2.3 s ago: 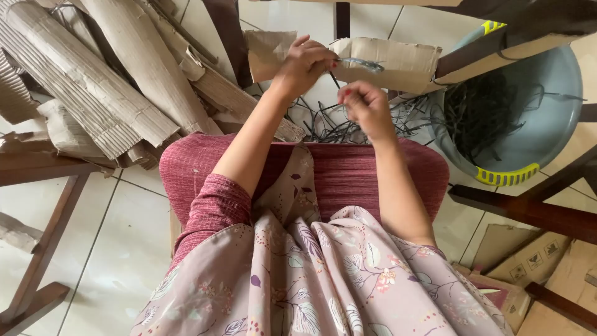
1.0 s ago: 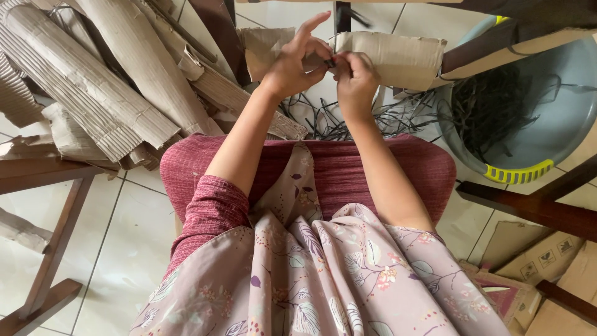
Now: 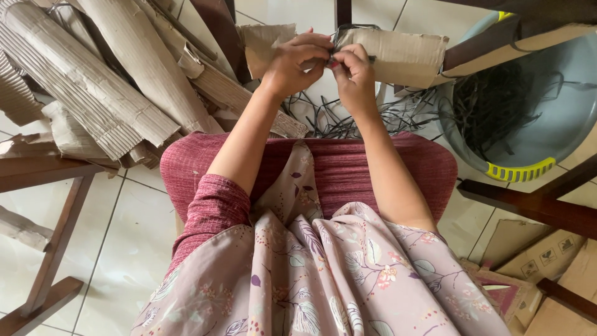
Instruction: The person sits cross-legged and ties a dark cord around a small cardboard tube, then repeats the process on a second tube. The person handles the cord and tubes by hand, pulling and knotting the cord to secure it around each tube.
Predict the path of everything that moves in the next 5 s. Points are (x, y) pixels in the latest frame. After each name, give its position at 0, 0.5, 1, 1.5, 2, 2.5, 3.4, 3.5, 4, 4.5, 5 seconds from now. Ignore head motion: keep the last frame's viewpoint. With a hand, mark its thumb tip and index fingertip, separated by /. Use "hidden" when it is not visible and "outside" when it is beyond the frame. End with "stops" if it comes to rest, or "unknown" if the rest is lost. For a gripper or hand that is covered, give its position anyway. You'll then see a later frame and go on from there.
dark cord piece: (334, 49) (328, 54) (330, 62) stops
dark cord piece: hidden hidden hidden hidden hidden (330, 104) (356, 97) (355, 99) (340, 113) (362, 104) (372, 98)
left hand: (325, 60)/(330, 58) (314, 38)/(317, 34) (309, 50)/(310, 14) (318, 143)/(321, 132) (313, 130)/(306, 114) (321, 116)/(330, 98) (327, 103)/(327, 104) (330, 109)/(328, 101) (336, 122)/(349, 102) (348, 121)/(361, 102) (341, 124)/(350, 112)
right hand: (331, 61)/(328, 61) (337, 69)/(335, 71) (343, 97)/(344, 84) (322, 116)/(343, 101) (329, 115)/(330, 116) (332, 109)/(336, 100) (388, 95)/(389, 95) (392, 94)/(392, 93) (398, 92)/(394, 100) (353, 112)/(360, 110) (388, 103)/(380, 103)

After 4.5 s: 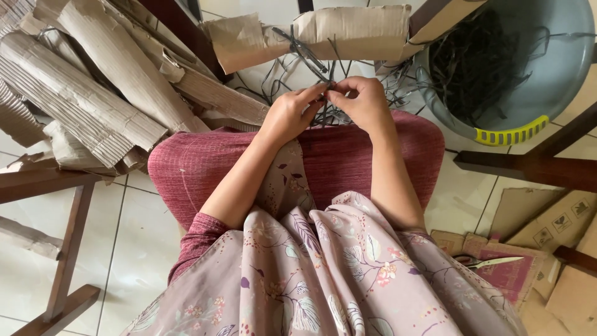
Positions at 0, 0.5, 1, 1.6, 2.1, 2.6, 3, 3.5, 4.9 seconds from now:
dark cord piece: (331, 84) (341, 77) (380, 95) (379, 51) (377, 35) (367, 62) (364, 58) (362, 52) (366, 61)
left hand: (320, 103)/(329, 82) (316, 108)/(323, 94) (353, 82)/(347, 50) (380, 28)/(376, 51) (378, 33)/(383, 15) (373, 27)/(365, 35) (374, 43)/(369, 33) (371, 55)/(370, 25) (370, 49)/(382, 19)
right hand: (324, 93)/(331, 91) (356, 80)/(349, 81) (372, 80)/(366, 90) (380, 68)/(377, 63) (379, 41)/(371, 47) (364, 71)/(361, 77) (365, 74)/(364, 75) (364, 72)/(366, 71) (373, 75)/(366, 83)

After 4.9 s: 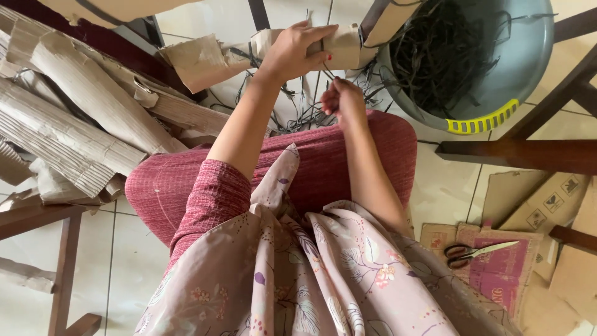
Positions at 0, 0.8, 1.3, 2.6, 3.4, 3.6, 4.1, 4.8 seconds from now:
dark cord piece: (326, 69) (345, 80) (340, 67) (336, 59) (338, 58) stops
left hand: (328, 57)/(335, 27) (333, 70)/(329, 58) (337, 48)/(335, 43) (330, 54)/(337, 56) (334, 61)/(335, 57) (336, 64)/(332, 60) (333, 59)/(327, 52) (325, 40)/(331, 35)
right hand: (336, 81)/(329, 90) (352, 99)/(346, 111) (323, 107)/(323, 123) (341, 69)/(339, 60) (339, 58)/(340, 55) (340, 59)/(347, 63) (339, 57)/(343, 64) (346, 68)/(342, 77)

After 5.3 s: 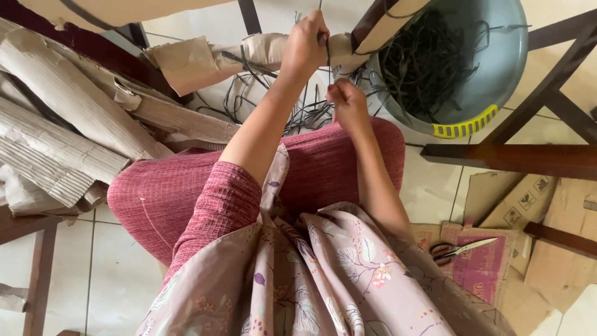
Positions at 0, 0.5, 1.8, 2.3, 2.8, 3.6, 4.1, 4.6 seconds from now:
left hand: (315, 35)/(321, 34) (328, 43)/(327, 44) (315, 57)/(332, 34) (318, 56)/(323, 25) (323, 60)/(331, 32) (310, 37)/(316, 21) (266, 155)/(272, 139) (270, 160)/(268, 155)
right hand: (331, 87)/(330, 100) (329, 85)/(325, 96) (337, 55)/(335, 50) (332, 59)/(328, 53) (333, 63)/(327, 66) (331, 72)/(328, 70) (293, 129)/(297, 132) (262, 114)/(266, 114)

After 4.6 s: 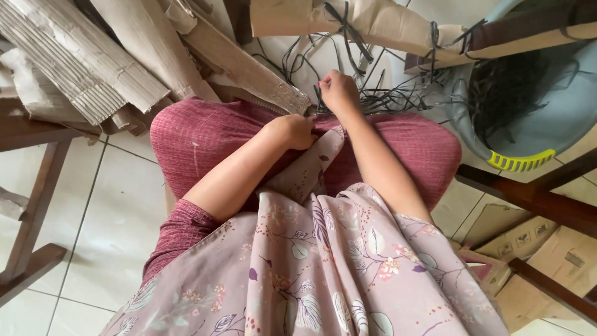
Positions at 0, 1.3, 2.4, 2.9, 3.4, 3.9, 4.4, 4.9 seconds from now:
dark cord piece: hidden hidden hidden (298, 74) (296, 68) (298, 76) (277, 34) (273, 33)
left hand: (316, 136)/(312, 129) (314, 92)/(322, 84) (304, 120)/(305, 107) (296, 90)/(288, 88) (293, 69)/(294, 57) (289, 90)/(294, 87) (273, 75)/(283, 74) (276, 80)/(275, 83)
right hand: (321, 84)/(324, 85) (306, 95)/(305, 93) (311, 70)/(306, 59) (302, 73)/(306, 71) (297, 114)/(299, 82) (298, 57)/(295, 55) outside (251, 37)/outside

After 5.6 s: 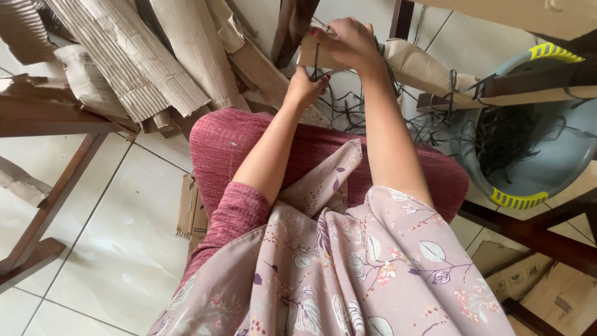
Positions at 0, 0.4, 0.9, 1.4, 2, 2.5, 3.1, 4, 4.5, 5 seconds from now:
dark cord piece: (316, 58) (314, 59) (317, 73) (326, 63) (340, 94) (301, 83) hidden hidden hidden hidden
dark cord piece: hidden hidden hidden hidden hidden hidden hidden (358, 71) (325, 55) (314, 62)
left hand: (327, 78)/(312, 74) (314, 85)/(310, 96) (309, 102)/(309, 109) (327, 108)/(320, 116) (332, 90)/(327, 95) (300, 120)/(307, 125) (328, 154)/(328, 153) (341, 84)/(342, 67) (317, 74)/(319, 80) (310, 79)/(316, 76)
right hand: (310, 32)/(341, 42) (304, 41)/(318, 26) (326, 46)/(319, 23) (322, 82)/(319, 70) (402, 106)/(404, 97) (416, 107)/(409, 97) (339, 82)/(336, 70) (349, 87)/(358, 77) (332, 41)/(332, 37) (303, 51)/(315, 22)

